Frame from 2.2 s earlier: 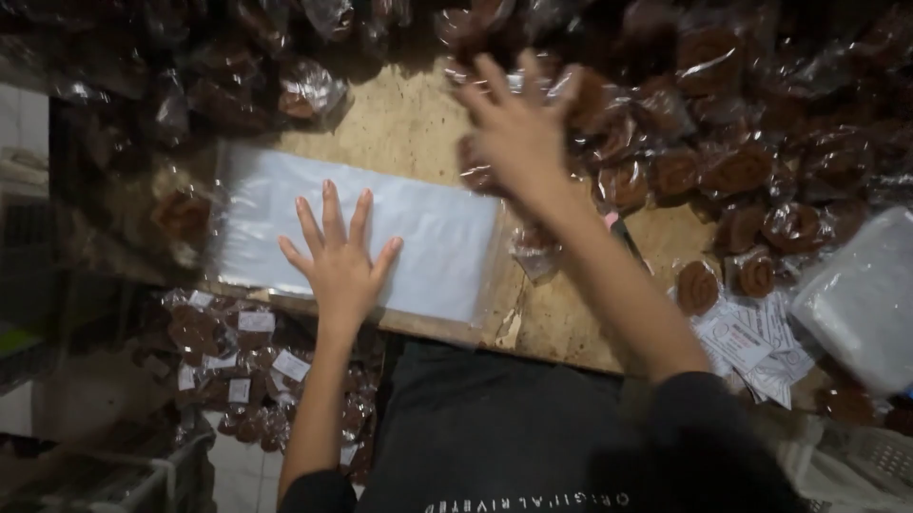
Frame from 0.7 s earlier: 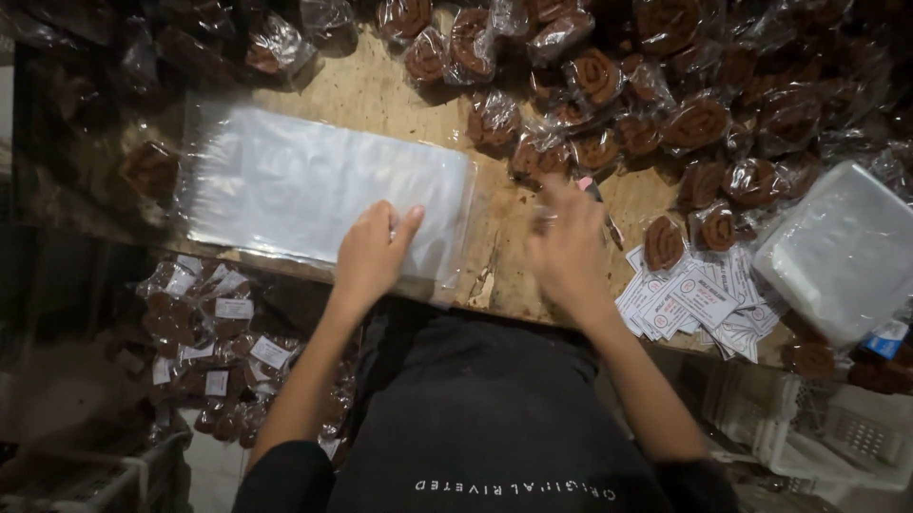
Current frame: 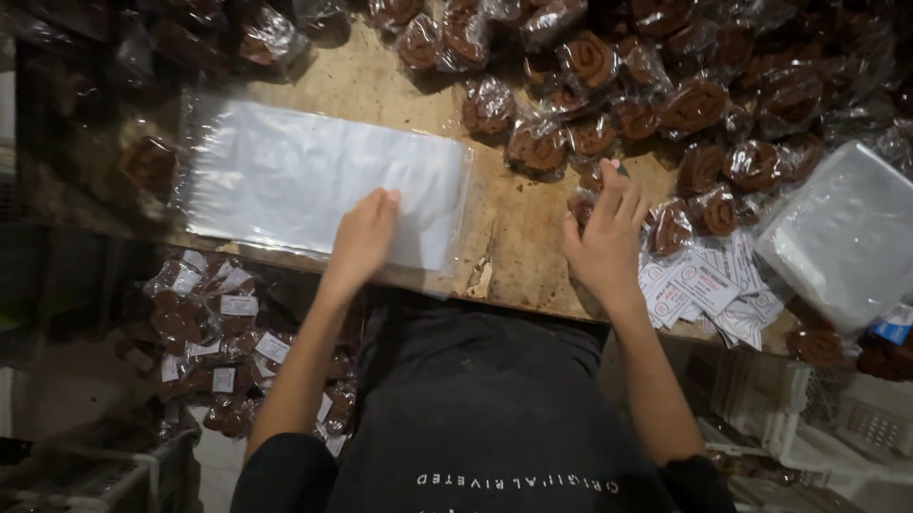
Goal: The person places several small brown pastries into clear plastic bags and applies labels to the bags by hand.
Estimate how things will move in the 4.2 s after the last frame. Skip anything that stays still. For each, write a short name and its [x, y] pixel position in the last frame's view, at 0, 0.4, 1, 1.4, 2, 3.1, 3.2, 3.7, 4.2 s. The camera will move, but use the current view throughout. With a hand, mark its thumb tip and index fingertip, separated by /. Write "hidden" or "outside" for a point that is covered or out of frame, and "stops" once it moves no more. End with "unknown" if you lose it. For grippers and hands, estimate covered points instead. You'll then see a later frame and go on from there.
clear plastic bag: [328, 188] [325, 187] [375, 183] [420, 165] [447, 188] [430, 192] [433, 189] [460, 177] [456, 175]
wrapped brown pastry: [585, 209] [585, 208] [593, 208] [560, 229] [481, 223] [445, 216] [444, 217] [457, 210] [448, 209]
wrapped brown pastry: [488, 107] [488, 107] [488, 107] [488, 107] [488, 107] [467, 110] [494, 131] [502, 207] [508, 217]
wrapped brown pastry: [536, 147] [536, 147] [536, 147] [536, 147] [536, 147] [519, 122] hidden hidden hidden
left hand: [395, 192]/[394, 214] [389, 194]/[388, 191] [474, 232]/[458, 214] [467, 220]/[463, 222] [495, 259]/[495, 233] [465, 235]/[450, 190] [470, 228]/[453, 182] [505, 221]/[494, 176] [511, 249]/[520, 184]
right hand: [570, 219]/[602, 162] [571, 215]/[599, 164] [559, 216]/[621, 158] [554, 244]/[550, 203] [476, 248]/[488, 192] [462, 152]/[477, 72] [478, 161]/[488, 92] [502, 225]/[518, 193] [533, 203]/[538, 180]

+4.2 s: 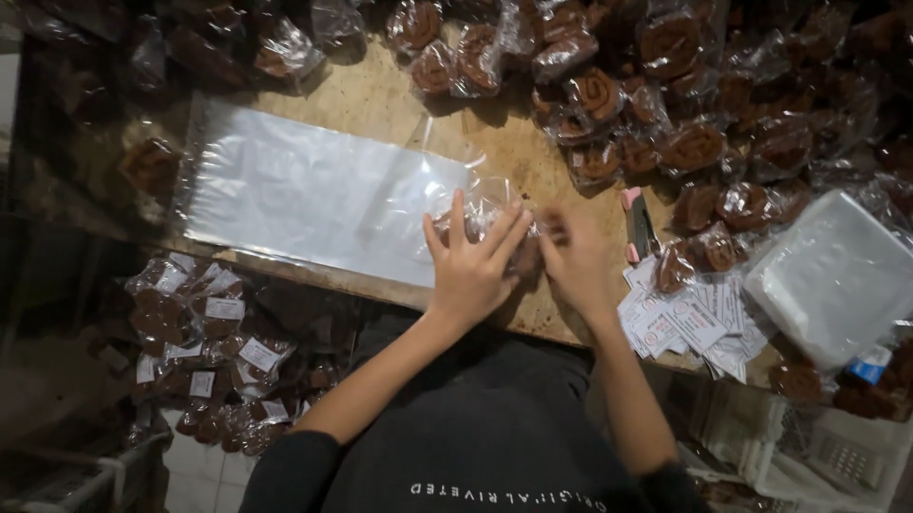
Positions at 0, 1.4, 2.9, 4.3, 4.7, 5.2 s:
clear plastic bag: [464, 200] [489, 211] stops
wrapped brown pastry: [454, 232] hidden [458, 202] stops
wrapped brown pastry: [511, 242] hidden [502, 171] [502, 167] [506, 176] [509, 171]
wrapped brown pastry: [593, 161] [595, 165] [510, 242] [499, 238] [502, 239] [501, 228]
left hand: [512, 275]/[528, 214] [520, 189]/[535, 169] [500, 279]/[503, 274] [498, 283]/[473, 282] [484, 280]/[474, 289] [478, 285]/[470, 287]
right hand: [536, 231]/[543, 209] [554, 191]/[573, 161] [531, 261]/[522, 245] [499, 266]/[499, 232] [499, 271]/[508, 231] [501, 267]/[493, 233]

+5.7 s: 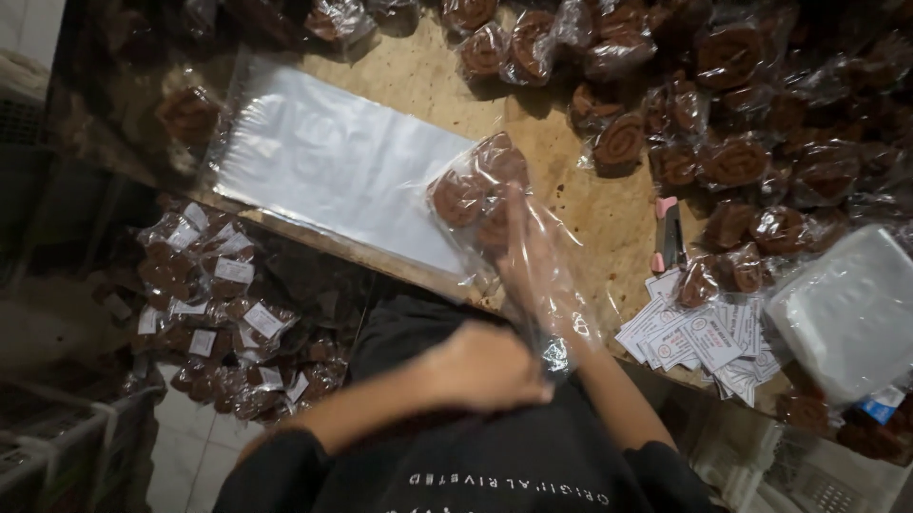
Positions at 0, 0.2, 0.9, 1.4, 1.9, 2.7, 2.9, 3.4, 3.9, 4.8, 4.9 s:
clear plastic bag: [514, 242] [528, 239] [508, 170] [514, 171] [516, 174] [511, 178] [511, 182] [505, 192] [504, 207] [508, 203] [511, 201]
wrapped brown pastry: [456, 197] [461, 194] [452, 134] [459, 136] [455, 134] [454, 137] [455, 135] [449, 137] [452, 156] stops
wrapped brown pastry: [499, 161] [509, 160] [499, 103] [510, 102] [505, 100] [504, 102] [504, 102] [500, 102] [497, 123] stops
wrapped brown pastry: [499, 224] [500, 216] [504, 187] [506, 164] [502, 161] [499, 159] [498, 157] [494, 160] [497, 182] [503, 174] [503, 175]
wrapped brown pastry: [618, 144] [618, 144] [607, 149] [646, 109] [626, 180] [555, 248] [530, 221] [502, 232] stops
left hand: [543, 391]/[515, 382] [524, 211]/[535, 170] [509, 192]/[519, 162] [581, 261]/[528, 236] [557, 277]/[564, 253] [536, 278]/[544, 267] [547, 296]/[560, 295] [512, 290]/[506, 285] [511, 254]/[504, 251] [500, 221]/[505, 174] [499, 220]/[503, 174]
right hand: [505, 258]/[512, 181] [524, 223]/[537, 188] [565, 172]/[608, 146] [617, 125]/[662, 101] [593, 195]/[638, 153] [575, 237]/[544, 231] [506, 226]/[558, 188] [501, 248]/[490, 217] [504, 254]/[494, 213] [509, 190]/[521, 167] [511, 190]/[522, 176]

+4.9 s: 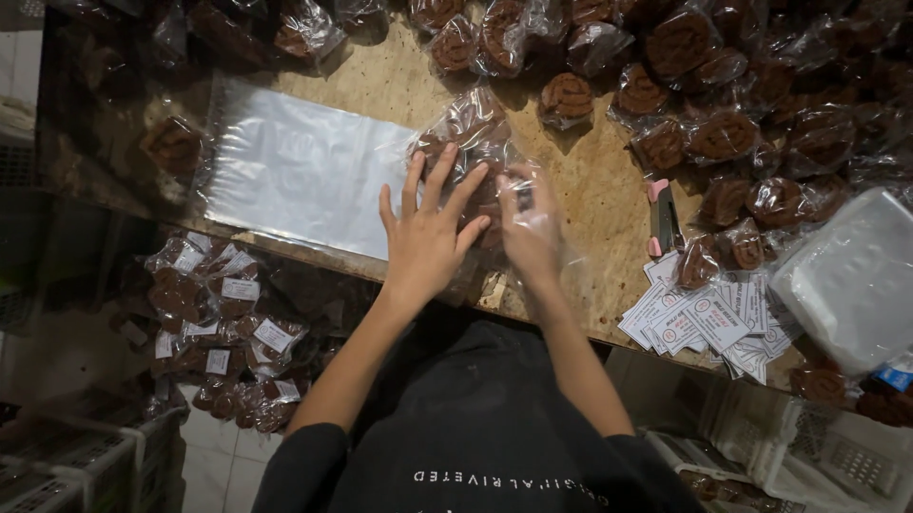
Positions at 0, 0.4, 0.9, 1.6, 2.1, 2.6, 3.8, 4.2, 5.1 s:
clear plastic bag: [496, 197] [497, 199] [505, 209] [499, 205] [498, 202] [498, 199] [518, 210] [528, 199] [538, 203]
wrapped brown pastry: [429, 152] [433, 151] [441, 155] [432, 159] [424, 159] [431, 160] [446, 168] [462, 164] [468, 161]
wrapped brown pastry: [478, 117] [482, 118] [491, 127] [479, 122] [469, 119] [474, 120] [485, 126] [500, 121] [510, 120]
wrapped brown pastry: [486, 171] [491, 170] [502, 180] [493, 180] [484, 173] [490, 180] [500, 178] [516, 169] hidden
wrapped brown pastry: [488, 231] [490, 231] [496, 238] [492, 236] [486, 226] [487, 235] [496, 230] [510, 224] hidden
wrapped brown pastry: [566, 100] [566, 100] [566, 100] [566, 100] [566, 100] [565, 101] [577, 262] [560, 203] [574, 213]
left hand: [487, 216]/[487, 170] [489, 215]/[489, 168] [493, 225]/[499, 178] [488, 226]/[493, 179] [485, 224]/[493, 183] [487, 228]/[497, 186] [595, 289]/[617, 251] [612, 291]/[626, 260] [547, 218]/[578, 190]
right hand: [495, 186]/[505, 171] [512, 194]/[511, 184] [510, 232]/[548, 199] [490, 262]/[513, 209] [504, 238]/[505, 195] [542, 111]/[581, 89] [563, 252]/[557, 260] [580, 233]/[589, 226] [564, 275]/[572, 238]

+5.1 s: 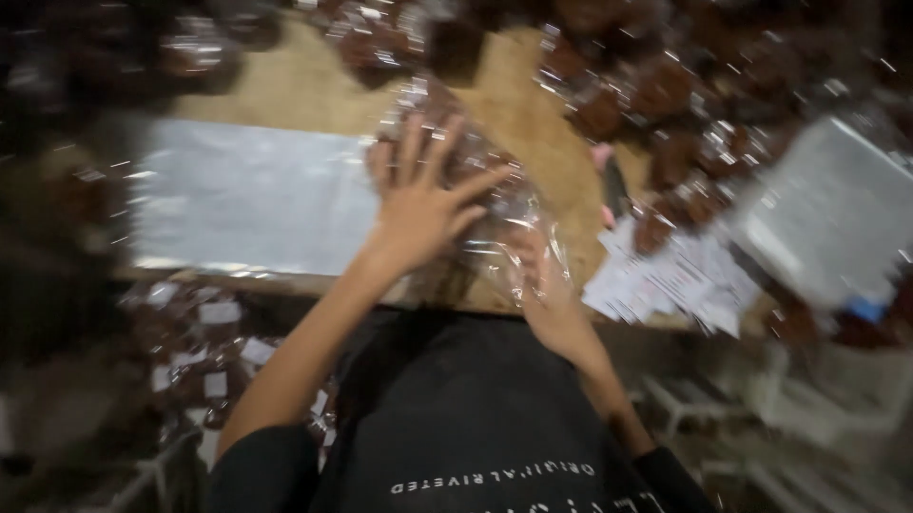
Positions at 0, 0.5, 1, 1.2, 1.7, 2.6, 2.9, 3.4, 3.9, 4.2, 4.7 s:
clear plastic bag: [471, 192] [475, 181] [454, 180] [458, 183] [467, 199] [483, 195] [478, 192] [485, 237] [469, 283] [498, 277] [500, 255]
wrapped brown pastry: [388, 161] [383, 139] [377, 143] [380, 145] [403, 176] [399, 166] [395, 185] hidden hidden hidden hidden
wrapped brown pastry: [424, 110] [418, 94] [411, 94] [414, 96] [437, 125] [430, 113] [421, 130] hidden hidden hidden hidden
wrapped brown pastry: hidden hidden [432, 210] [437, 209] [458, 239] hidden hidden hidden hidden hidden hidden
wrapped brown pastry: [509, 197] [488, 176] [482, 177] [485, 175] [508, 199] [505, 178] [516, 188] hidden hidden hidden hidden
white printed paper label: hidden [713, 277] [543, 298] [546, 277] [471, 198] [483, 182] [497, 197] [487, 240] [486, 276] hidden hidden
left hand: [482, 207]/[507, 174] [468, 197]/[487, 159] [516, 283]/[511, 276] [523, 268]/[523, 261] [556, 303]/[555, 296] [499, 211]/[523, 176] [496, 215]/[526, 151] [491, 192]/[479, 182] [515, 195]/[516, 181] [511, 265]/[512, 250] [531, 260]/[534, 209]
right hand: [510, 263]/[514, 222] [704, 280]/[717, 277] [553, 287]/[544, 275] [545, 286]/[548, 268] [488, 244]/[519, 228] [515, 247]/[524, 206] [574, 199]/[572, 174] [526, 262]/[561, 204] [483, 300]/[478, 295] [560, 264]/[611, 227] [537, 234]/[519, 262]

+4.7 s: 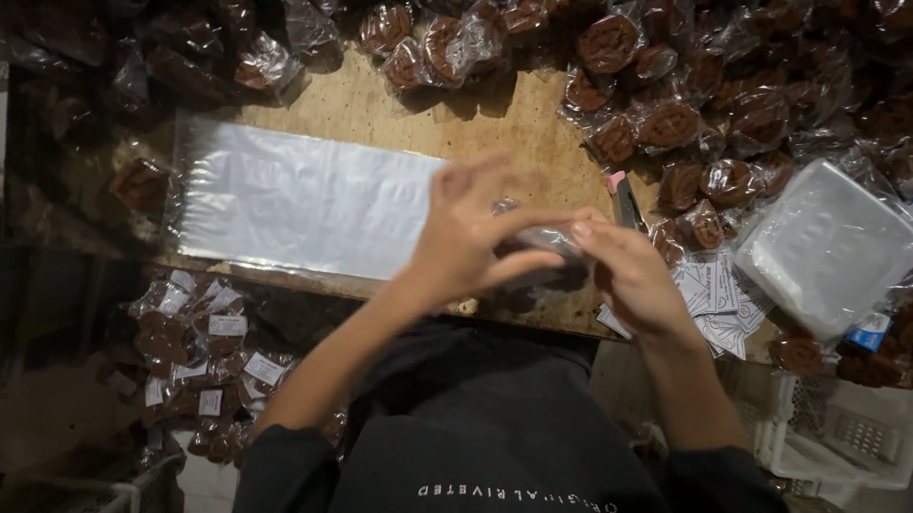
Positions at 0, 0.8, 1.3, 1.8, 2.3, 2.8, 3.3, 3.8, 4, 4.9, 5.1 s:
clear plastic bag: [535, 254] [512, 254] [513, 278] [518, 273] [473, 287] hidden hidden hidden hidden hidden hidden
white printed paper label: hidden [517, 236] [525, 261] [535, 250] [487, 279] hidden hidden hidden hidden hidden hidden
pink and black stapler: [625, 202] [614, 184] [552, 175] [549, 177] [597, 178] [604, 211] stops
clear plastic bag: hidden hidden hidden hidden [322, 192] [322, 192] [321, 200] [274, 198] [346, 203] [389, 172] [390, 167]
wrapped brown pastry: hidden [609, 134] [609, 134] [609, 134] [609, 134] [609, 134] [609, 134] [544, 201] [538, 205] [534, 205] [549, 214]
left hand: [565, 259]/[569, 211] [522, 197]/[515, 187] [513, 225]/[509, 215] [522, 225]/[504, 212] [499, 279]/[493, 217] [451, 230]/[435, 229] [402, 204]/[400, 218] [294, 170]/[254, 223] [459, 221]/[441, 231] [472, 257]/[465, 244] [465, 267]/[463, 246]
right hand: [570, 236]/[551, 263] [601, 191]/[631, 189] [610, 140]/[556, 172] [567, 159]/[533, 200] [597, 170]/[592, 187] [635, 25]/[684, 5] [540, 240]/[549, 219] [535, 222]/[555, 178] [533, 229]/[539, 188] [516, 216]/[543, 175] [528, 223]/[566, 178]

